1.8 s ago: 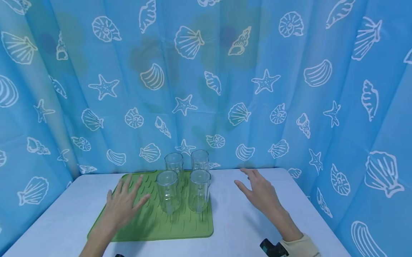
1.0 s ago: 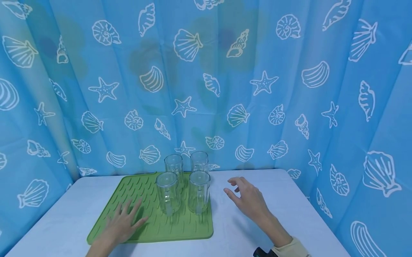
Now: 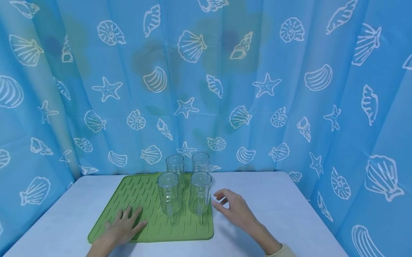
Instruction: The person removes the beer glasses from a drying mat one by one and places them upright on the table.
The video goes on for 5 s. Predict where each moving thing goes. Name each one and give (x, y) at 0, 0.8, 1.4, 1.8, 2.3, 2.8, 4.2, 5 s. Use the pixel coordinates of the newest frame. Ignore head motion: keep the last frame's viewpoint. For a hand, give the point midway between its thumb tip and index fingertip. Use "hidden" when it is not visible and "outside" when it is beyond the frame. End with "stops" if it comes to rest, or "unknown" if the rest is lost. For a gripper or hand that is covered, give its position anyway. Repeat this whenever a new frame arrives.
clear glass beer mug: (200, 193) (200, 193) (199, 193) (198, 193) (198, 194) (203, 188) (216, 174) (215, 171)
right hand: (215, 196) (202, 201) (200, 203) (200, 204) (200, 205) (206, 197) (217, 186) (218, 183)

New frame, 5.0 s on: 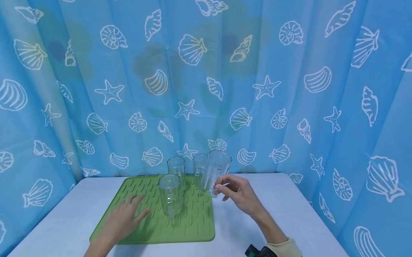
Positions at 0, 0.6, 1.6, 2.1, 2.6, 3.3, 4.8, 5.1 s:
clear glass beer mug: (216, 172) (215, 171) (219, 168) (219, 168) (218, 168) (214, 164) (209, 176) (207, 178)
left hand: (154, 198) (162, 183) (200, 166) (206, 167) (206, 166) (200, 161) stops
right hand: (219, 184) (220, 180) (227, 172) (228, 172) (228, 171) (229, 172) (229, 172) (221, 177)

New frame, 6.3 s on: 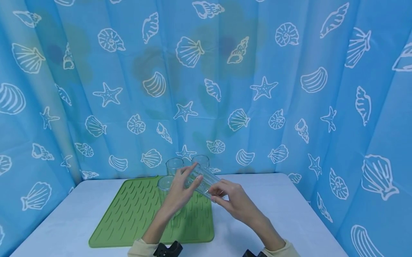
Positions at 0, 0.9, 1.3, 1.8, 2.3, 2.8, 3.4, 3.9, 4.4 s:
clear glass beer mug: (204, 182) (205, 183) (207, 182) (210, 182) (213, 182) (214, 182) (217, 182) (222, 184) (223, 179)
left hand: (204, 167) (193, 164) (182, 169) (160, 184) (156, 207) (155, 218) stops
right hand: (213, 193) (214, 194) (215, 194) (217, 193) (218, 192) (220, 192) (221, 191) (225, 190) (225, 186)

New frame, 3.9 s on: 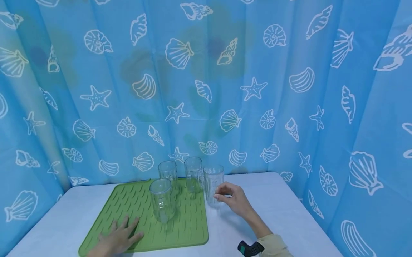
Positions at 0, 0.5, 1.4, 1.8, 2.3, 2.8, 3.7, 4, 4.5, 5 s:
clear glass beer mug: (214, 185) (215, 180) (214, 175) stops
right hand: (218, 191) (218, 187) (216, 184) (216, 184) (217, 184) (215, 192) (186, 202) (176, 206) (166, 211) (166, 211)

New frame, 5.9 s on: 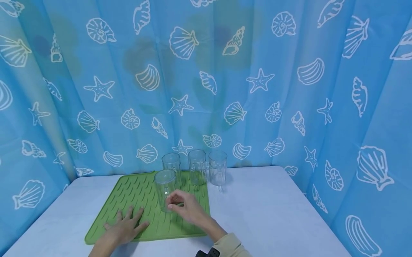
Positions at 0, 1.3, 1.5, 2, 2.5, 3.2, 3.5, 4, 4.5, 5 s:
clear glass beer mug: (167, 190) (193, 174) (200, 171) (205, 168) (206, 167) (206, 165) (205, 164) (208, 159) (210, 158) (206, 157)
right hand: (172, 201) (199, 185) (205, 182) (210, 178) (210, 178) (210, 176) (210, 175) (215, 167) (219, 163) (218, 163)

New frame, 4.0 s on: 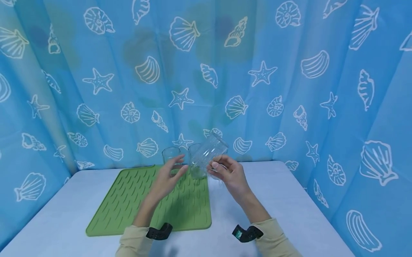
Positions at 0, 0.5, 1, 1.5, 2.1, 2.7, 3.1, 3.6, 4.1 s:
clear glass beer mug: (209, 153) (210, 153) (207, 152) (206, 151) (205, 153) (204, 160) (202, 167) stops
right hand: (216, 162) (219, 158) (219, 158) (222, 158) (227, 157) (228, 158) (218, 165) (212, 173) (211, 176)

